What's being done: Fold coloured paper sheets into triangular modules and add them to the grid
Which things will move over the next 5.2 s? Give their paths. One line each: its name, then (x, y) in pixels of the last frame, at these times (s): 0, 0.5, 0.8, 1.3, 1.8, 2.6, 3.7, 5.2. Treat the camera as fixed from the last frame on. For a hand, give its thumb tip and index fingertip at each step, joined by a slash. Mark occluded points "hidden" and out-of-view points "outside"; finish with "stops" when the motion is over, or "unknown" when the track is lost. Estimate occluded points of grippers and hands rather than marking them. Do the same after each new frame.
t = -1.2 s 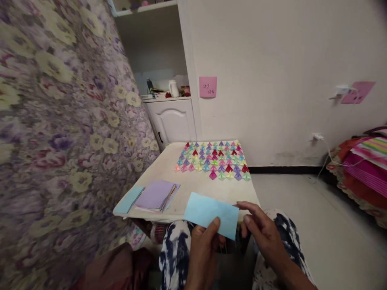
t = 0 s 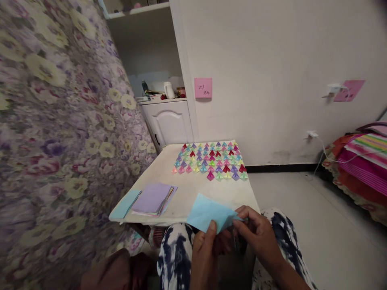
light blue paper sheet: (213, 214) (213, 216) (214, 216) (212, 216) (210, 215) (214, 211) (211, 212) (218, 202)
left hand: (218, 222)/(231, 238) (223, 223)/(228, 236) (224, 223)/(229, 237) (222, 221)/(229, 236) (218, 220)/(226, 233) (214, 218)/(220, 225) (216, 217)/(215, 218) (224, 214)/(229, 209)
right hand: (234, 220)/(238, 230) (233, 223)/(239, 231) (233, 221)/(234, 207) (238, 218)/(238, 203) (237, 217)/(237, 219) (238, 220)/(234, 215) (235, 215)/(229, 216) (237, 210)/(232, 204)

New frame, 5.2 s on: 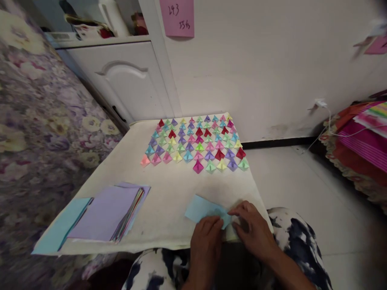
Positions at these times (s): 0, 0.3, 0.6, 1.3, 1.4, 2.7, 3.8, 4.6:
left hand: (218, 230)/(225, 222) (219, 227)/(224, 221) (216, 220)/(218, 227) (212, 216)/(210, 225) (212, 215)/(210, 225) (216, 232)/(226, 215) (210, 237)/(219, 220) (198, 248)/(209, 227)
right hand: (237, 224)/(229, 214) (234, 217)/(229, 217) (233, 213)/(231, 216) (234, 212)/(233, 215) (234, 212)/(233, 215) (237, 209)/(236, 210) (245, 229)/(230, 216) (238, 235)/(224, 223)

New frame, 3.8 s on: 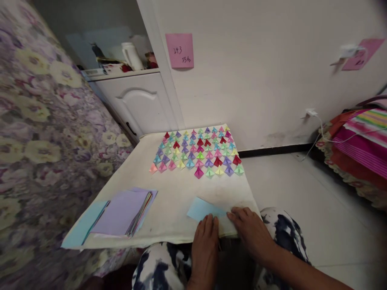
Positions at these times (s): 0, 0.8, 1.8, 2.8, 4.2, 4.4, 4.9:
light blue paper sheet: (206, 210) (205, 212) (203, 213) (209, 218) (210, 236) (212, 238) (209, 236)
left hand: (209, 235)/(217, 220) (199, 244)/(209, 226) (204, 225)/(205, 228) (208, 228)/(208, 236) (196, 227)/(205, 224) (201, 229)/(208, 227) (196, 229)/(194, 216)
right hand: (240, 226)/(227, 215) (234, 232)/(221, 221) (215, 213)/(214, 207) (216, 222)/(221, 220) (217, 238)/(218, 234) stops

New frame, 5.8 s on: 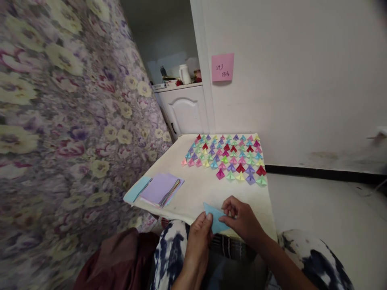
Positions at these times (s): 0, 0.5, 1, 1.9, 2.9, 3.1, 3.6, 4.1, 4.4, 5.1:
light blue paper sheet: (217, 220) (218, 220) (221, 224) (223, 234) (220, 229) (221, 227) (221, 230) (221, 233) (223, 234) (223, 236)
left hand: (214, 213)/(219, 208) (216, 215)/(219, 206) (218, 217)/(221, 216) (216, 225)/(219, 217) (213, 225)/(218, 229) (213, 225)/(217, 229) (213, 226)/(217, 231) (211, 228)/(217, 231) (213, 226)/(214, 226) (205, 214)/(205, 211)
right hand: (223, 219)/(224, 212) (222, 219)/(222, 214) (223, 221)/(226, 221) (225, 228)/(228, 227) (227, 226)/(225, 224) (227, 225)/(223, 223) (227, 227)/(223, 225) (227, 228)/(226, 228) (228, 228)/(227, 227) (225, 232)/(229, 230)

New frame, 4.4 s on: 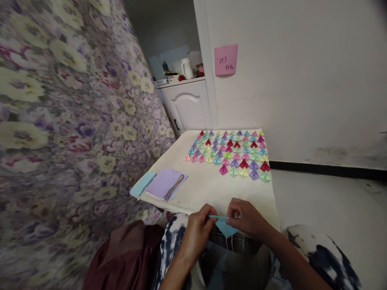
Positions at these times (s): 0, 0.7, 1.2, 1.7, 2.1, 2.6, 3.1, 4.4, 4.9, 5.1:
light blue paper sheet: (226, 227) (226, 229) (226, 226) (225, 230) (225, 229) (226, 224) (229, 220) (224, 167) (221, 171) (219, 170)
left hand: (216, 219)/(217, 219) (208, 207)/(208, 205) (222, 217)/(220, 225) (216, 212)/(213, 219) (214, 210)/(214, 219) (219, 219)/(221, 229) (220, 221)/(222, 233) (223, 167)/(224, 170) (224, 173)/(224, 175) (222, 172)/(223, 172)
right hand: (230, 222)/(230, 221) (228, 225)/(232, 223) (225, 220)/(230, 220) (225, 224)/(231, 224) (225, 222)/(230, 222) (225, 217)/(230, 218) (228, 212)/(234, 214) (229, 166)/(233, 170) (225, 168)/(227, 172) (225, 170)/(228, 170)

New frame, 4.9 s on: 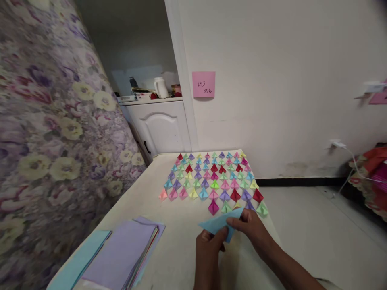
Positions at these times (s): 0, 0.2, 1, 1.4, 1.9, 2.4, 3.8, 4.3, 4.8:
light blue paper sheet: (222, 223) (219, 221) (218, 225) (218, 226) (223, 228) (226, 225) (220, 241) (220, 229) (220, 229)
left hand: (227, 228)/(227, 229) (225, 226)/(224, 223) (225, 226)/(222, 220) (227, 228)/(226, 219) (228, 231)/(232, 224) (228, 233)/(233, 226) (209, 243)/(213, 242) (208, 228)/(210, 231) (220, 233)/(217, 235)
right hand: (229, 220)/(231, 224) (228, 222)/(230, 220) (238, 223)/(231, 220) (237, 224)/(230, 223) (233, 229)/(227, 232) (235, 225)/(230, 230) (231, 252)/(226, 258) (233, 237)/(229, 238) (233, 237)/(223, 216)

